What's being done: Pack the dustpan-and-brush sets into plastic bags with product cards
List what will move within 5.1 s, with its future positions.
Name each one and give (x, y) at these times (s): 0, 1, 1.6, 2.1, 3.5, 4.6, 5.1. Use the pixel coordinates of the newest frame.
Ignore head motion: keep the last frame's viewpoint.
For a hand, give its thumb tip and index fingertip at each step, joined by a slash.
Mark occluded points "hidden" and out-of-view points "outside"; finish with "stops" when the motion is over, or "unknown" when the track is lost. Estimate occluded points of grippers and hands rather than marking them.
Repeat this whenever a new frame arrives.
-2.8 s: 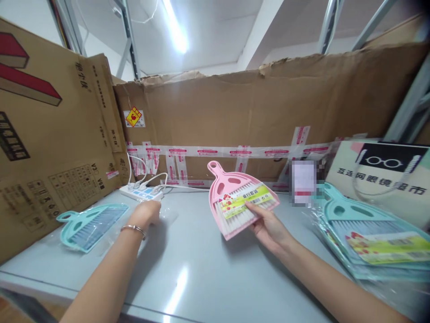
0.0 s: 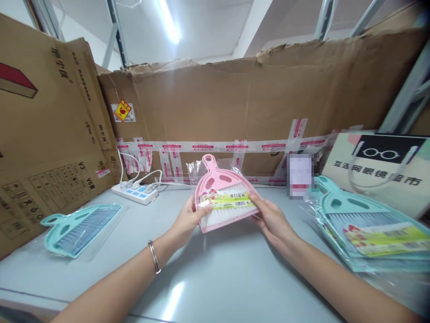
pink dustpan: (223, 196) (223, 187) (221, 184) (224, 192) (252, 180) (158, 204) (182, 205)
pink brush with white bristles: (222, 193) (220, 184) (222, 181) (223, 189) (248, 176) (210, 196) (220, 207)
yellow-green product card: (226, 198) (223, 183) (221, 188) (224, 197) (265, 193) stops
clear plastic bag: (215, 179) (222, 194) (219, 186) (221, 197) (141, 179) (136, 187) (136, 187)
left hand: (216, 206)/(211, 192) (202, 193)/(204, 188) (200, 195)/(195, 191) (207, 206)/(203, 192) (126, 186)/(114, 178) (173, 201)/(167, 190) (170, 225)/(185, 224)
right hand: (246, 195)/(250, 197) (246, 202)/(248, 198) (238, 208)/(246, 184) (242, 204)/(241, 193) (269, 187)/(269, 189) (230, 197)/(225, 198) (235, 209)/(223, 210)

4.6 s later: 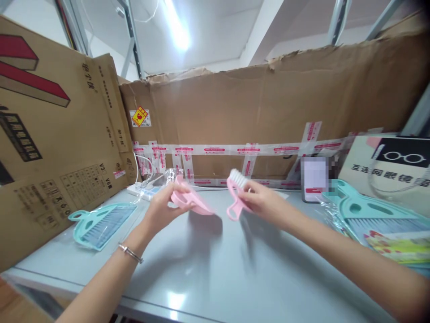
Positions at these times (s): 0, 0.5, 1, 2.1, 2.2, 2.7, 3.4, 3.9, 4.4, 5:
pink dustpan: (192, 198) (201, 203) (214, 206) stops
pink brush with white bristles: (237, 193) (239, 207) (240, 216) stops
teal dustpan: (382, 226) (382, 226) (389, 230) (244, 190) (247, 190) (252, 191) (234, 187) (204, 191) (209, 200) (206, 207)
teal brush with blue bristles: (378, 223) (378, 223) (384, 225) (244, 187) (247, 188) (251, 189) (243, 186) (236, 196) (246, 204) (246, 204)
yellow-green product card: (399, 248) (399, 248) (405, 244) (266, 195) (268, 195) (274, 191) (301, 201) stops
clear plastic bag: (385, 239) (385, 239) (404, 252) (250, 192) (248, 188) (164, 185) stops
teal dustpan: hidden hidden (355, 231) (355, 231) (355, 231) (355, 231) (355, 231) (355, 231) (321, 224) (271, 214)
teal brush with blue bristles: hidden hidden hidden (349, 226) (349, 226) (349, 226) (349, 226) (349, 226) (315, 219) (267, 208)
yellow-green product card: hidden hidden hidden (364, 238) (364, 238) (364, 238) (364, 238) (364, 238) (317, 228) (267, 216)
clear plastic bag: hidden hidden hidden (363, 245) (363, 245) (363, 245) (363, 245) (363, 245) (328, 239) (280, 231)
left hand: (192, 200)/(186, 190) (185, 224)/(199, 223) (286, 224)/(282, 215) (228, 188)/(218, 198) (228, 187)/(214, 196) (157, 173)/(145, 167) (227, 191)/(223, 179) (195, 193)/(197, 194) (205, 191)/(210, 192) (240, 196)/(230, 179)
right hand: (245, 198)/(241, 199) (249, 211)/(236, 211) outside (258, 196)/(262, 193) (259, 197)/(261, 194) (269, 196)/(268, 190) (243, 190)/(242, 177) (247, 203)/(238, 204) unknown

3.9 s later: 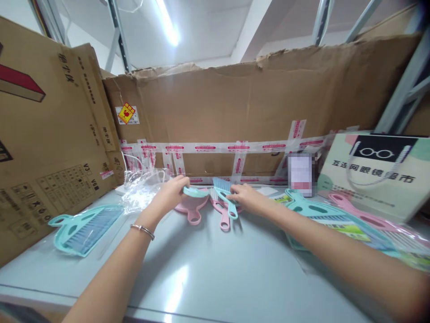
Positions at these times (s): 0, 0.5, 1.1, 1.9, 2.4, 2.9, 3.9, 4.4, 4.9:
teal dustpan: (193, 191) (198, 200) (195, 207) stops
teal brush with blue bristles: (225, 195) (234, 202) stops
teal dustpan: (326, 223) (298, 218) (255, 212) (231, 191) (281, 176) (236, 193) (198, 194) (199, 195) (187, 192)
teal brush with blue bristles: (322, 218) (295, 213) (252, 206) (228, 189) (279, 173) (236, 190) (225, 195) (235, 195) (235, 195)
yellow-green product card: (341, 231) (303, 224) (255, 214) (239, 196) hidden hidden (290, 200) stops
clear plastic bag: (333, 235) (305, 232) (264, 228) (220, 185) (149, 185) (148, 189) stops
pink dustpan: (383, 230) (383, 230) (383, 230) (383, 230) (383, 230) (383, 230) (383, 230) (371, 236) (320, 211)
pink brush with white bristles: (380, 227) (380, 227) (380, 227) (380, 227) (380, 227) (380, 227) (380, 227) (367, 230) (322, 205)
yellow-green product card: (413, 258) (413, 258) (413, 258) (413, 258) (413, 258) (413, 258) (413, 258) (383, 250) (342, 227)
clear plastic bag: (394, 242) (394, 242) (394, 242) (394, 242) (394, 242) (394, 242) (394, 242) (383, 249) (336, 234)
left hand: (184, 193)/(187, 193) (194, 191)/(200, 191) (228, 194)/(220, 178) (185, 173)/(189, 181) (168, 175)/(156, 161) (217, 190)/(215, 175) (186, 202)/(190, 202) (183, 197)/(192, 198) (225, 191)/(224, 183)

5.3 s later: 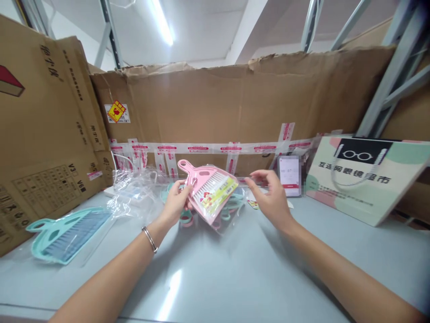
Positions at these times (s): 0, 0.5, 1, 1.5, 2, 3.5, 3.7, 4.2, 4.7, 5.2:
pink dustpan: (210, 189) (219, 193) (247, 189) (224, 192) (182, 188) (212, 236) (211, 236) (225, 238) (236, 244) (218, 226)
pink brush with white bristles: (208, 187) (218, 190) (245, 187) (226, 191) (272, 189) (214, 229) (214, 230) (223, 233) (235, 238) (217, 222)
yellow-green product card: (219, 195) (235, 195) (260, 184) (262, 203) stops
clear plastic bag: (215, 199) (210, 182) (144, 191) (139, 194) stops
left hand: (195, 183)/(191, 183) (189, 174)/(181, 185) (179, 182)/(167, 164) (213, 196)/(211, 184) (160, 165)/(165, 159) (208, 191)/(214, 190) (210, 191)/(217, 190) (220, 200)/(221, 192) (225, 205)/(226, 204) (208, 191)/(207, 185)
right hand: (243, 180)/(247, 176) (238, 192)/(253, 190) (260, 187)/(270, 182) (237, 193)/(236, 179) (270, 179)/(276, 183) (224, 205)/(227, 211) (223, 205)/(228, 211) (224, 199)/(226, 194) (226, 203)/(220, 205) (227, 214)/(219, 208)

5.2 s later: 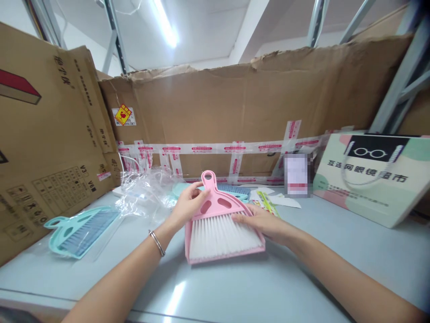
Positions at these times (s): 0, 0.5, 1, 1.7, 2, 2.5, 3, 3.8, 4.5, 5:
pink dustpan: (220, 224) (217, 192) (214, 191) (214, 192) (214, 192) (212, 191) (215, 186) (216, 183) (230, 193) (227, 198)
pink brush with white bristles: (219, 220) (215, 188) (213, 188) (213, 188) (213, 189) (211, 187) (213, 181) (214, 179) (228, 188) (225, 193)
yellow-green product card: (266, 204) (266, 204) (267, 203) (268, 202) (271, 203) (266, 177) (215, 191) (217, 188) (231, 197) (229, 203)
left hand: (212, 190)/(211, 185) (203, 185)/(203, 185) (203, 186)/(202, 182) (202, 186)/(202, 180) (203, 188)/(202, 184) (202, 185)/(201, 189) (195, 180)/(207, 185) (209, 190)/(204, 183) (179, 183)/(176, 177) (165, 191)/(167, 192)
right hand: (230, 213)/(223, 208) (257, 233)/(256, 231) unknown

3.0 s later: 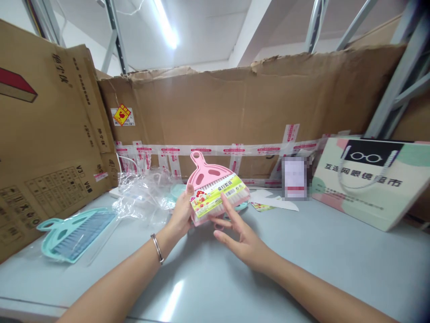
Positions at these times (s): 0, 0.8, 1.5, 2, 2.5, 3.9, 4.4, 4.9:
pink dustpan: (215, 188) (216, 186) (231, 196) (228, 201) (225, 204) (227, 205) (232, 197) (226, 196)
pink brush with white bristles: (213, 184) (214, 182) (229, 191) (225, 196) (222, 199) (224, 199) (230, 192) (224, 191)
yellow-green product card: (218, 196) (219, 192) (234, 202) (230, 207) (229, 210) (230, 210) (234, 203) (230, 202)
clear plastic bag: (144, 196) (144, 196) (145, 190) (144, 189) (147, 188) (216, 184) (223, 184) (223, 187)
left hand: (196, 183)/(207, 188) (210, 193)/(204, 186) (179, 185)/(175, 179) (164, 193)/(166, 194) (163, 190)/(164, 192) (211, 204)/(213, 208) (204, 190)/(195, 179) (217, 204)/(219, 203)
right hand: (217, 233)/(225, 194) (238, 202)/(242, 195) (233, 208)/(234, 202) (231, 212)/(232, 206) (230, 214)/(230, 208) (230, 214)/(230, 210) (235, 210)/(237, 203) (236, 202)/(235, 204)

